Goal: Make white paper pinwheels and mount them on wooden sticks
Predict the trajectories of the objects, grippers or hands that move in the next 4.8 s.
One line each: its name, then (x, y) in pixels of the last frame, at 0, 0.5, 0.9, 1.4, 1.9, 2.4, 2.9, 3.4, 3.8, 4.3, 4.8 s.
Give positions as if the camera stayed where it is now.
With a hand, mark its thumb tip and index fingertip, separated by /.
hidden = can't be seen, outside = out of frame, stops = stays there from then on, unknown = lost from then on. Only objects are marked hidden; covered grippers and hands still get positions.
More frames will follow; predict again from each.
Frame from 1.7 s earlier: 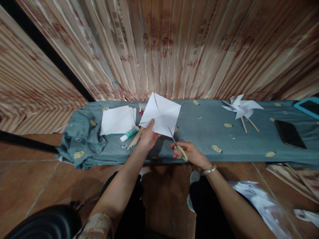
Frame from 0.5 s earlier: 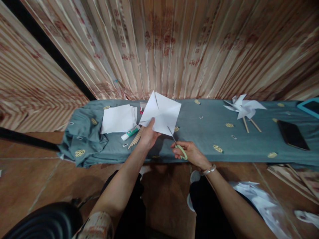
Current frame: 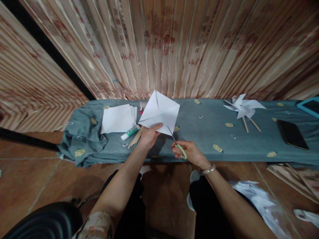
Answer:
white paper square with diagonal slits: (160, 113) (161, 114) (166, 117) (167, 118) (168, 118) (167, 118) (167, 118) (167, 119) (166, 117) (169, 120) (168, 120)
left hand: (164, 124)/(159, 114) (165, 125)/(160, 115) (169, 128)/(162, 116) (169, 129)/(163, 117) (170, 130)/(164, 118) (170, 130)/(166, 120) (170, 130)/(165, 119) (170, 130)/(168, 124) (169, 129)/(166, 120) (172, 132)/(169, 123) (172, 132)/(168, 123)

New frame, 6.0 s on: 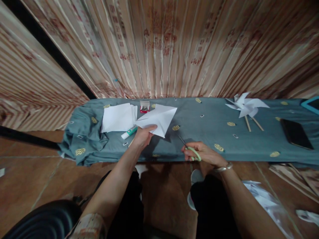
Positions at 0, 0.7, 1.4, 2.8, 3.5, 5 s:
white paper square with diagonal slits: (159, 119) (172, 133) (178, 119) (162, 113) stops
green-handled scissors: (187, 147) (198, 127) (197, 123) (178, 143) stops
left hand: (159, 126)/(154, 116) (169, 143)/(166, 133) (181, 147)/(176, 134) (163, 124)/(161, 132) stops
right hand: (183, 151)/(183, 153) (188, 133)/(192, 125) (185, 127)/(190, 126) (173, 148)/(172, 151) stops

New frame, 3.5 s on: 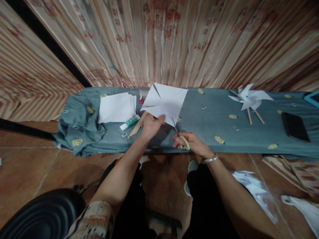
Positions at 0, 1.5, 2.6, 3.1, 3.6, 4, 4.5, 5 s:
white paper square with diagonal slits: (164, 104) (163, 104) (167, 107) (166, 106) (170, 108) (168, 108) (172, 110) (172, 110)
left hand: (164, 116)/(163, 123) (164, 116)/(163, 124) (167, 118)/(165, 124) (167, 118)/(164, 123) (170, 121)/(166, 124) (170, 120)/(166, 122) (173, 122)/(169, 122) (173, 123)/(168, 122)

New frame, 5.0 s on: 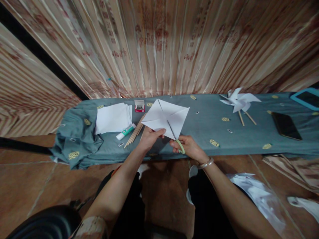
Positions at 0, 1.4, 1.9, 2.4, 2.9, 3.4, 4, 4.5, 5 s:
white paper square with diagonal slits: (165, 118) (165, 120) (170, 129) stops
green-handled scissors: (177, 139) (196, 139) (198, 127) (192, 123) (199, 126) stops
green and white glue stick: (127, 131) (127, 131) (127, 131) (127, 131) (127, 132) (126, 131) (167, 137) (181, 125) (178, 124)
white glue stick cap: (119, 137) (119, 137) (119, 137) (119, 137) (118, 137) (117, 137) (157, 143) (132, 126) (132, 127)
left hand: (167, 130)/(163, 130) (166, 129)/(162, 127) (169, 136)/(164, 136) (156, 135)/(159, 133) (122, 129)/(122, 126) (120, 136)/(121, 133) (164, 144)/(165, 143) (135, 127)/(136, 121) (141, 127)/(142, 120)
right hand: (168, 144)/(171, 147) (190, 143)/(194, 144) (200, 131)/(203, 127) (192, 124)/(190, 124) (175, 125)/(174, 126) (175, 126)/(173, 126) (164, 133)/(163, 135) (182, 120)/(180, 122) (178, 120)/(179, 122)

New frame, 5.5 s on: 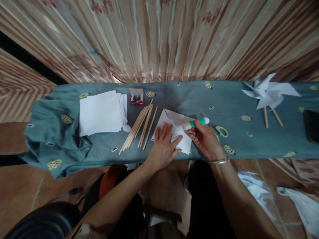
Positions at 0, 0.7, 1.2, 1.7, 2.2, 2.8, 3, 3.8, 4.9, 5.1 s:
green and white glue stick: (196, 123) (194, 125) (189, 127) (185, 129) (190, 129) (189, 125) (188, 125) (185, 125) (184, 128) (185, 128)
right hand: (194, 119)/(193, 123) (191, 122)/(192, 121) (182, 128)/(184, 123) (178, 132)/(180, 124) (183, 129)/(185, 125) (182, 125)/(184, 128) unknown

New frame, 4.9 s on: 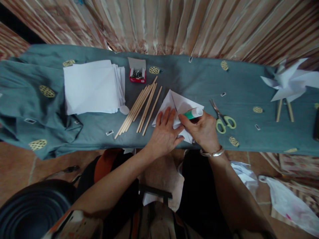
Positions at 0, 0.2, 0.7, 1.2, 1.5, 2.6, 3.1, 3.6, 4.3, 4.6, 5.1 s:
green and white glue stick: (191, 114) (191, 114) (193, 115) (196, 114) (197, 113) (194, 110) (193, 114) (207, 116) (195, 124) (183, 128) (184, 128)
white glue stick cap: (124, 110) (124, 110) (124, 110) (124, 110) (124, 110) (124, 110) (124, 110) (127, 110) (132, 111) (154, 126) (157, 128)
right hand: (180, 115)/(186, 118) (181, 116)/(186, 118) (182, 116)/(188, 120) (185, 115)/(191, 119) (186, 114)/(192, 119) (184, 111)/(189, 115) (187, 111)/(191, 118) (213, 106)/(201, 117) (193, 126)/(190, 122) (183, 131)/(181, 126) (183, 133)/(181, 125)

